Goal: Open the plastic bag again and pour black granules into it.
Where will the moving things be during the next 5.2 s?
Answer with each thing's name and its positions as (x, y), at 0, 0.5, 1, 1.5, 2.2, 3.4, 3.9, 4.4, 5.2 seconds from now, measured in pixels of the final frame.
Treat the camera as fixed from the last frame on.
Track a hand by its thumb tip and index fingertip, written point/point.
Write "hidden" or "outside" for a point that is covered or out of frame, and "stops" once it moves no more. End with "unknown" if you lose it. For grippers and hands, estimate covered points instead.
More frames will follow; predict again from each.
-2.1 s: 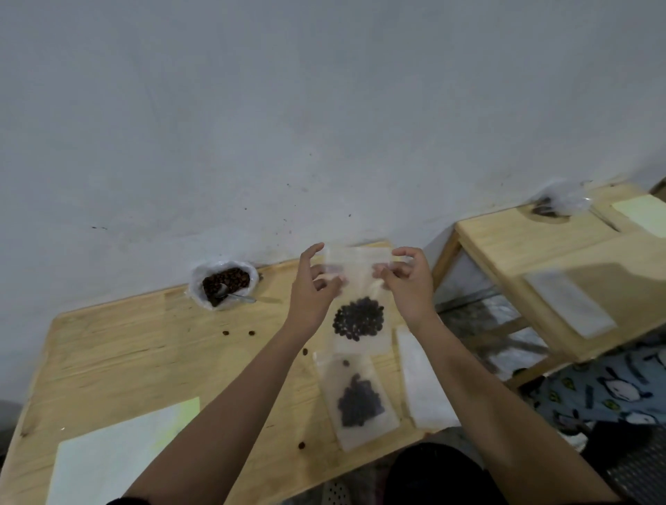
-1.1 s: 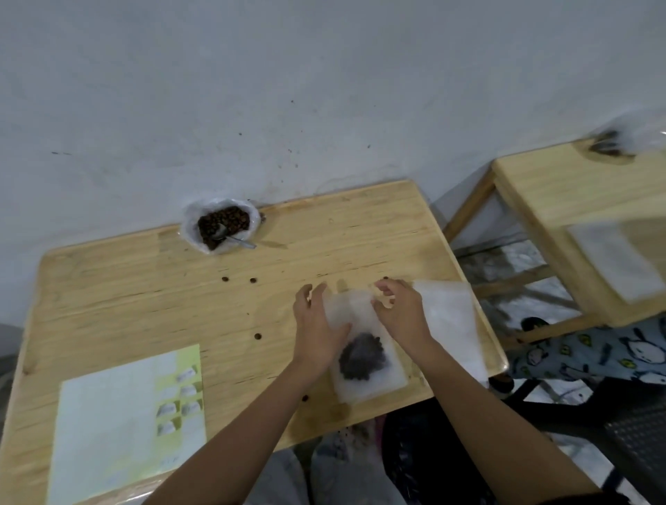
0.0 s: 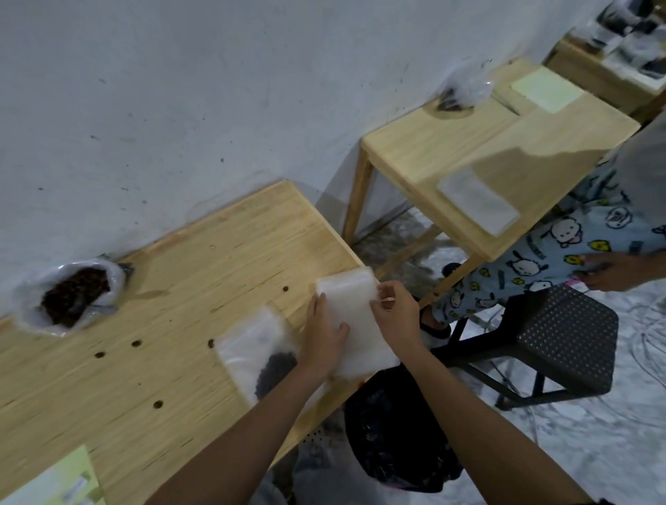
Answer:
translucent zip bag for beans: (356, 322) (347, 314) (347, 321) (304, 296) outside outside outside outside outside
left hand: (342, 322)/(319, 291) (324, 303)/(309, 282) (319, 303)/(309, 284) (280, 263)/(282, 255) outside outside outside outside outside
right hand: (373, 300)/(376, 292) (367, 281)/(364, 267) (374, 293)/(371, 284) (329, 257)/(320, 247) outside outside outside outside outside

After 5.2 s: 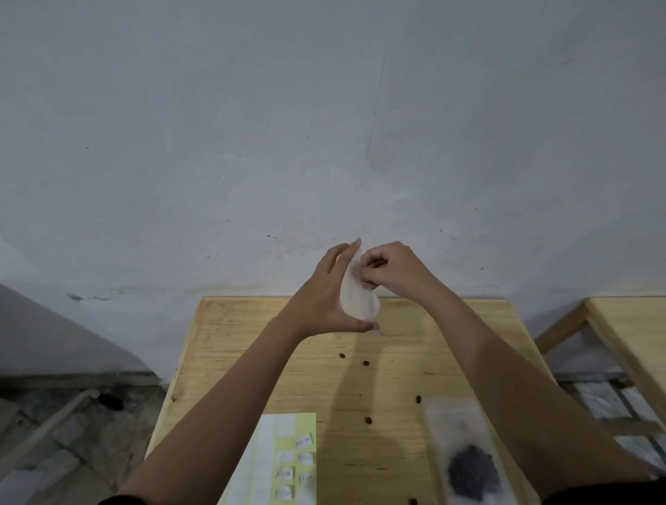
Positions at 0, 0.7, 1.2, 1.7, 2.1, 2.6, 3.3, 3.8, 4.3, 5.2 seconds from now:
translucent zip bag for beans: (357, 292) (340, 291) (310, 299) (316, 321) (311, 323) (309, 328) (314, 323) (311, 331) stops
metal spoon: (361, 324) (361, 324) (361, 324) (359, 309) (378, 291) (365, 307) (384, 296) (362, 314) (376, 308) (364, 312)
left hand: (380, 325)/(358, 238) (370, 317)/(347, 251) (328, 315)/(314, 260) (334, 333)/(319, 287) (335, 334)/(322, 292) (336, 341)/(326, 297) (337, 342)/(331, 297) stops
right hand: (364, 276)/(357, 277) (337, 296)/(339, 276) (367, 299)/(363, 297) (368, 314)/(366, 312) (394, 287)/(388, 287) (382, 309)/(376, 307) (409, 297)/(400, 295) (376, 317)/(370, 317) (403, 313)/(397, 309) (378, 316)/(372, 317)

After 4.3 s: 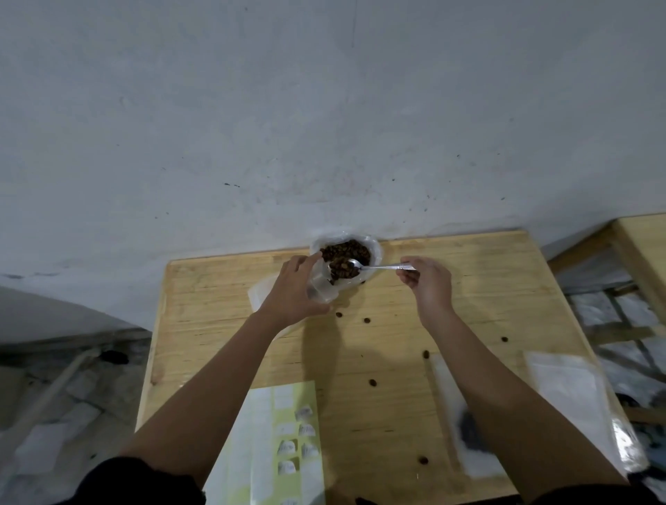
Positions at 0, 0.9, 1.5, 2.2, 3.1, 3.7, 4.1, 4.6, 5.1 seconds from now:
translucent zip bag for beans: (304, 291) (304, 294) (305, 294) (300, 297) (296, 285) (312, 284) (302, 293) (282, 296) (282, 301)
metal spoon: (377, 267) (362, 272) (374, 264) (383, 269) (363, 286) stops
left hand: (334, 306)/(320, 252) (333, 308)/(321, 256) (333, 309)/(319, 255) (327, 311)/(312, 256) (324, 290)/(289, 231) (332, 287)/(291, 224) (280, 239)/(267, 214) (264, 232)/(258, 214) (278, 246)/(271, 235)
right hand: (409, 264)/(402, 261) (379, 269)/(371, 270) (403, 265)/(397, 263) (414, 264)/(404, 262) (395, 280)/(389, 272) (343, 259)/(338, 264) (337, 239)/(336, 226) (315, 237)/(319, 214) (294, 251)/(301, 249)

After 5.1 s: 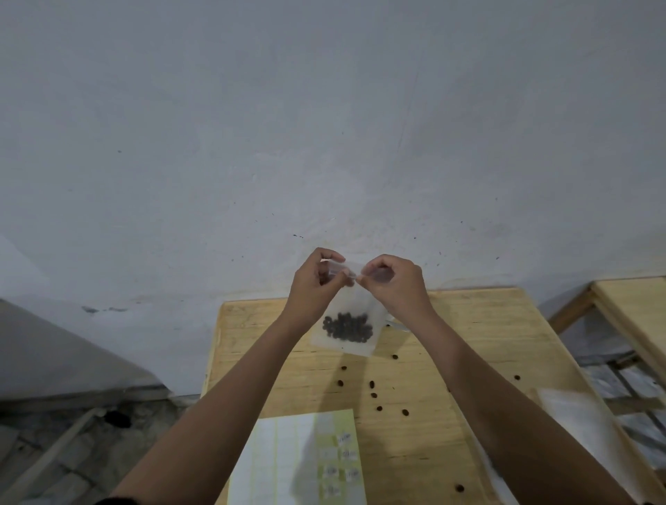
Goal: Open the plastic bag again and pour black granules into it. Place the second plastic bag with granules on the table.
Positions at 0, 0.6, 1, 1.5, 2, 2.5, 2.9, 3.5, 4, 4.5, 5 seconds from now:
translucent zip bag for beans: (351, 308) (361, 318) (424, 308) (521, 329) (529, 378) (504, 432) (500, 441) stops
translucent zip bag for beans: (590, 432) (590, 432) (590, 432) (590, 432) (590, 432) (590, 432) (590, 432) (586, 443) (625, 411) (515, 333) (420, 286)
left hand: (347, 271)/(343, 262) (357, 280)/(357, 274) (422, 274)/(421, 266) (504, 289)/(503, 272) (514, 358)/(492, 325) (497, 427)/(465, 387) (571, 416)/(558, 387) (580, 440)/(549, 403) (601, 391)/(587, 357) (485, 314)/(483, 302) (422, 285)/(425, 266)
right hand: (357, 275)/(362, 274) (377, 289)/(377, 282) (440, 283)/(444, 276) (548, 298)/(551, 291) (545, 369)/(563, 357) (526, 435)/(522, 407) (598, 436)/(596, 415) (617, 464)/(609, 442) (647, 410)/(652, 407) (538, 322)/(531, 316) (419, 267)/(415, 272)

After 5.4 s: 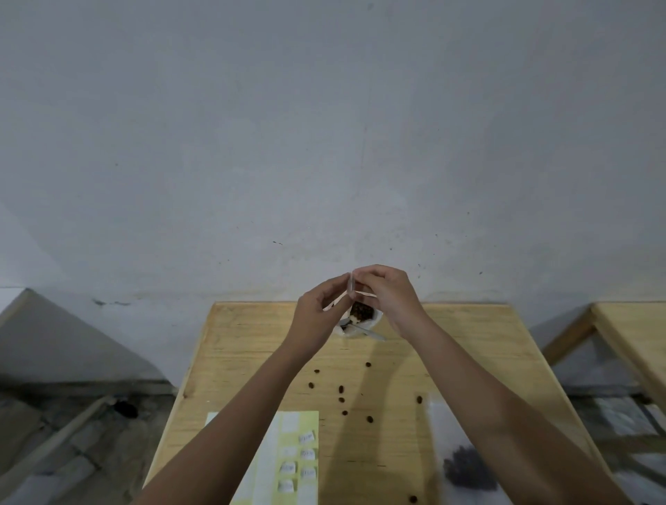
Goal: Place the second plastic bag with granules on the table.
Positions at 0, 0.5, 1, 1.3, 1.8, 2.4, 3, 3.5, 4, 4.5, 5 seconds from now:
translucent zip bag for beans: (352, 292) (348, 298) (349, 295) (355, 301) (343, 290) (318, 305) (337, 304) (319, 298) (316, 298) (317, 298) (298, 308)
metal spoon: (361, 330) (361, 330) (361, 330) (361, 330) (361, 330) (361, 330) (361, 330) (361, 330) (360, 306) (376, 304) (369, 310)
left hand: (353, 293)/(355, 274) (346, 287)/(355, 283) (326, 288)/(332, 286) (359, 299)/(354, 270) (364, 320)/(343, 255) (353, 331)/(339, 272) (360, 329)/(354, 274) (338, 311)/(320, 272) (333, 309)/(316, 277) (336, 310)/(322, 279) (323, 318)/(307, 279)
right hand: (355, 275)/(349, 277) (350, 285)/(350, 286) (374, 294)/(364, 296) (370, 293)/(363, 295) (366, 281)/(361, 281) (331, 308)/(323, 314) (340, 305)/(340, 292) (368, 316)/(374, 310) (376, 302)/(372, 305) (393, 304)/(387, 301) (393, 314)/(389, 310)

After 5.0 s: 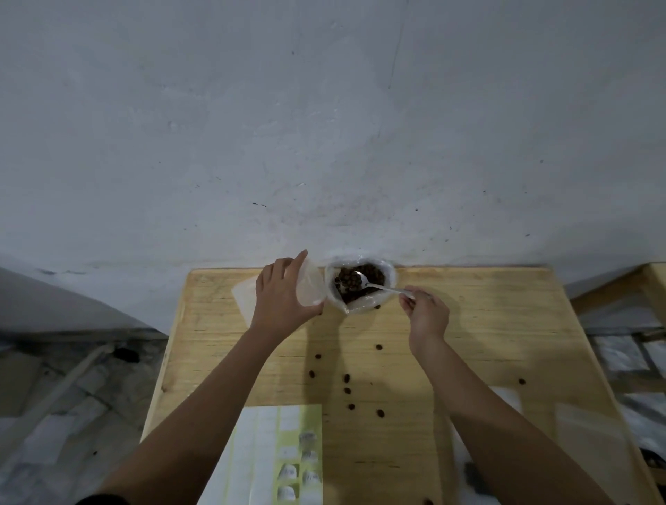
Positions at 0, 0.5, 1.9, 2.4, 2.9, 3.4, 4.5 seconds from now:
translucent zip bag for beans: (291, 291) (317, 294) (299, 299) (289, 304) (300, 304) (308, 299) (312, 307)
metal spoon: (381, 287) (400, 285) (370, 283) (359, 293) (380, 289) (378, 282) hidden
left hand: (323, 301)/(302, 249) (362, 311)/(342, 255) (339, 306)/(316, 255) (327, 318)/(309, 268) (335, 318)/(316, 271) (340, 317)/(318, 264) (349, 335)/(330, 269)
right hand: (411, 292)/(407, 288) (425, 275)/(414, 278) (399, 275)/(390, 275) (383, 295)/(376, 295) (413, 294)/(407, 291) (413, 274)/(401, 273) (331, 315)/(326, 312)

